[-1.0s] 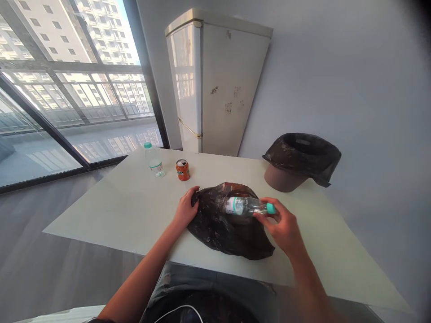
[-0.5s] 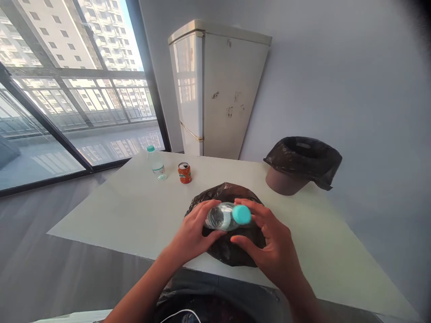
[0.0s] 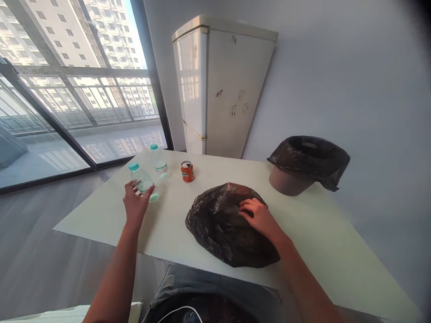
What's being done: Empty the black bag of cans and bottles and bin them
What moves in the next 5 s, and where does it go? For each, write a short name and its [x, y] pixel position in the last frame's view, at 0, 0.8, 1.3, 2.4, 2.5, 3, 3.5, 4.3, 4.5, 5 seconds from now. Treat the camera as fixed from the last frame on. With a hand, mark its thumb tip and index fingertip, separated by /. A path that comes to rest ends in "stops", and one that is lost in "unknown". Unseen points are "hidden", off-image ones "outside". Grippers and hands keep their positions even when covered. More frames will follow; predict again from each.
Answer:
orange soda can: hidden hidden [239, 226] [182, 198] stops
black plastic bag: [229, 226] [235, 228] [235, 240] [250, 233] [254, 234] [260, 250] [249, 254] [260, 241] [235, 263] [239, 263]
left hand: [154, 186]/[138, 180] [204, 209]/[209, 199] [234, 247]/[227, 210] [211, 222]/[211, 210] [212, 220]/[209, 209] [222, 228]/[215, 217] [246, 268]/[237, 222] [251, 297]/[243, 289] [239, 278]/[237, 280] [244, 280]/[244, 264]
right hand: [242, 210]/[239, 212] [245, 203]/[246, 197] [242, 235]/[249, 210] [288, 223]/[286, 228] [299, 228]/[297, 223] [219, 208]/[219, 212] [227, 249]/[220, 255] [281, 181]/[281, 191] [246, 237]/[241, 241] [252, 251]/[238, 245]

